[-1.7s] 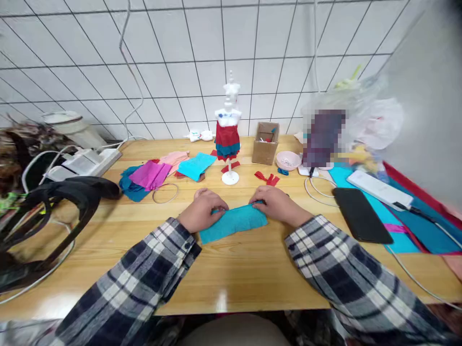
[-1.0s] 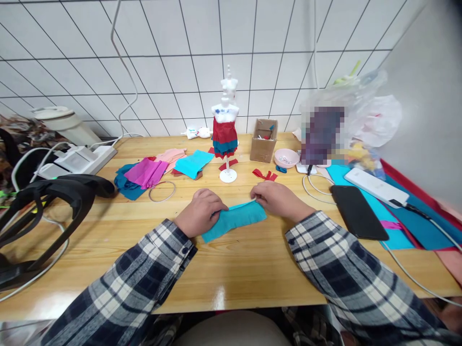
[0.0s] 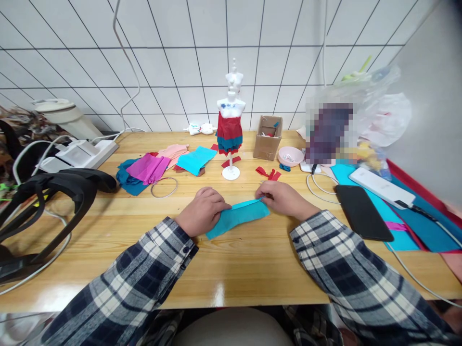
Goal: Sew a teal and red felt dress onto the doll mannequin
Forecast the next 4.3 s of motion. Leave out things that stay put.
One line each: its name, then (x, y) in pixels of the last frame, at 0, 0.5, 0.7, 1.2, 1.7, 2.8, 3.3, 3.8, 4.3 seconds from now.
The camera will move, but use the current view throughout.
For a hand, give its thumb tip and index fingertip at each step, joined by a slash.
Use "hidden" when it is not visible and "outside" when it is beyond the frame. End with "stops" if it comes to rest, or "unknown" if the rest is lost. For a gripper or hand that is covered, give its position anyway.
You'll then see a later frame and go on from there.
left hand: (222, 210)/(232, 210) (224, 212)/(233, 211) (224, 213)/(234, 211) (225, 216)/(233, 212) (225, 215)/(231, 213) (214, 209)/(217, 207) (212, 213)/(218, 214) (216, 218)/(224, 206) (239, 239)/(236, 206)
right hand: (264, 198)/(256, 198) (263, 195)/(255, 197) (267, 193)/(255, 196) (268, 194)/(256, 194) (243, 212)/(228, 208) (245, 206)/(237, 205) (243, 205)/(232, 208) (244, 205)/(232, 208) (251, 204)/(252, 202)

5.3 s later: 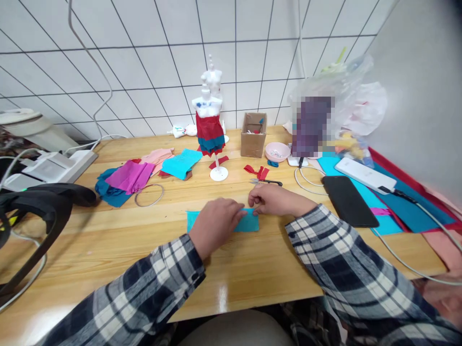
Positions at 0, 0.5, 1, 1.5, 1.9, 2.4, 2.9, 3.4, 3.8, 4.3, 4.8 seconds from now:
teal felt strip: (242, 223) (230, 213) (227, 216) (230, 214) (231, 214) (234, 211) (232, 211) (240, 212) (234, 215) (237, 214) (237, 214)
left hand: (244, 214)/(244, 210) (234, 204)/(232, 205) (233, 202)/(231, 205) (232, 203)/(230, 208) (227, 207)/(223, 213) (217, 213)/(214, 214) (211, 209)/(210, 212) (242, 228)/(238, 201) stops
right hand: (255, 213)/(251, 207) (247, 210)/(241, 195) (240, 205)/(241, 204) (242, 200)/(240, 199) (249, 196)/(249, 196) (254, 193)/(254, 195) (252, 196)/(255, 197) (250, 198)/(248, 195) (239, 219)/(234, 199) (258, 211)/(254, 193) (237, 226)/(234, 202)

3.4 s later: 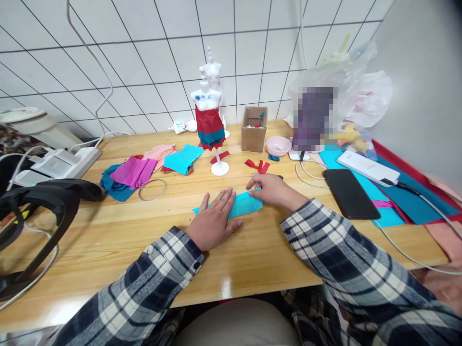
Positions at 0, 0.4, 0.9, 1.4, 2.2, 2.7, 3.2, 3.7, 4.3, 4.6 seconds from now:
teal felt strip: (240, 205) (234, 208) (237, 207) (237, 207) (237, 207) (237, 207) (228, 214) (225, 215) (230, 205) (237, 205)
left hand: (242, 221)/(239, 195) (244, 223)/(238, 194) (243, 222)/(238, 195) (243, 221)/(239, 194) (216, 222)/(208, 198) (179, 203)/(166, 181) (156, 198)/(152, 200) (210, 218)/(206, 204) (211, 204)/(210, 197) (219, 216)/(225, 205)
right hand: (251, 192)/(248, 189) (239, 212)/(235, 193) (258, 205)/(254, 187) (237, 219)/(235, 196) (239, 220)/(236, 198) (234, 212)/(232, 199) (247, 207)/(243, 198) (247, 204)/(242, 203) (251, 193)/(245, 192) (253, 189)/(251, 191)

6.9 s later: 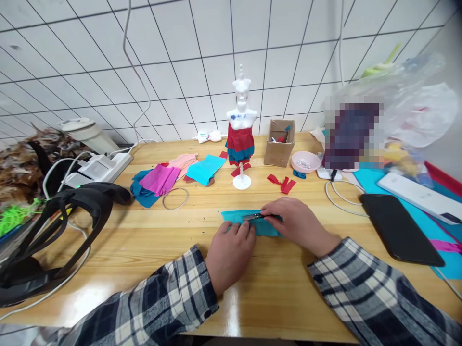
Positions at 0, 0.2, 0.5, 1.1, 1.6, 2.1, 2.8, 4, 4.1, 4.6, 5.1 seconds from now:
teal felt strip: (251, 222) (250, 223) (246, 236) (254, 234) (270, 227) (255, 236) stops
black thread snips: (263, 217) (260, 218) (256, 233) (258, 240) stops
thin tape roll: (175, 199) (175, 199) (175, 199) (175, 199) (175, 199) (178, 198) (239, 210) (229, 205) (221, 210) (186, 192) (181, 194)
left hand: (251, 241)/(254, 231) (256, 238)/(254, 226) (240, 219)/(239, 206) (244, 220)/(246, 216) (251, 233)/(258, 226) (181, 206)/(178, 210) (242, 232)/(252, 225) (231, 223)/(233, 223) (225, 218)/(225, 225) (185, 196)/(190, 203) unknown
right hand: (266, 218)/(261, 216) (269, 220)/(265, 219) (265, 234)/(265, 235) (274, 218)/(268, 218) (287, 224)/(287, 223) (280, 205)/(282, 209) (250, 227)/(250, 211) (272, 207)/(273, 211) (267, 217)/(265, 220) (273, 218)/(268, 223) (264, 217)/(265, 219)

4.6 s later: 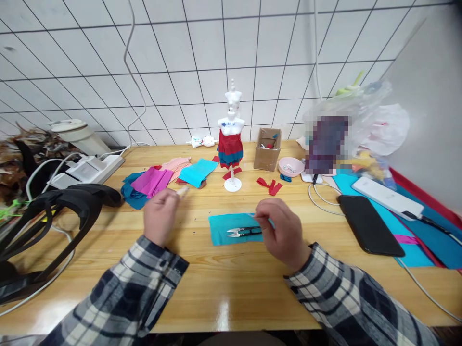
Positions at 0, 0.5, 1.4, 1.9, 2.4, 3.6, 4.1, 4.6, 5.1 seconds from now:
thin tape roll: (178, 193) (173, 196) (165, 200) stops
white tape strip: (243, 214) (234, 217) (228, 219) (222, 217) (216, 215) (214, 219) (215, 218) (220, 218) (221, 217)
right hand: (259, 216)/(254, 220) (251, 215)/(252, 218) (245, 222)/(240, 202) (233, 215)/(232, 216) (219, 214)/(222, 218) (222, 214)/(221, 217) (222, 214)/(223, 217) (229, 214)/(231, 213) (230, 214)/(233, 212)

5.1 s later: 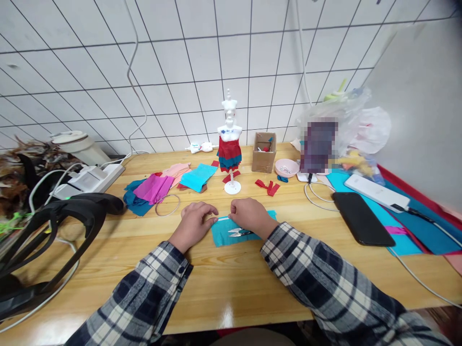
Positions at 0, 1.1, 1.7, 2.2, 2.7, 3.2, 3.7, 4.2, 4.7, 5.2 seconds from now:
thin tape roll: (167, 205) (168, 202) (232, 199) (224, 212) (222, 212) (230, 208) (218, 206) (217, 211) (187, 196) (185, 197)
white tape strip: hidden hidden hidden hidden hidden hidden (237, 213) (234, 217) (259, 208) (238, 214)
left hand: (217, 218)/(218, 216) (173, 211)/(170, 211) (235, 220)/(236, 220) (236, 229)/(241, 221) (234, 225)/(238, 220) (233, 226)/(238, 222) (221, 215)/(221, 222) (213, 209)/(213, 219) (195, 201)/(191, 191) (225, 215)/(226, 218)
right hand: (231, 215)/(234, 214) (260, 206)/(256, 206) (240, 223)/(240, 205) (242, 223)/(238, 212) (243, 222)/(242, 221) (250, 212)/(246, 214) (250, 213)/(247, 216) (251, 216)/(246, 221) (252, 210)/(251, 212) (248, 216)/(247, 216)

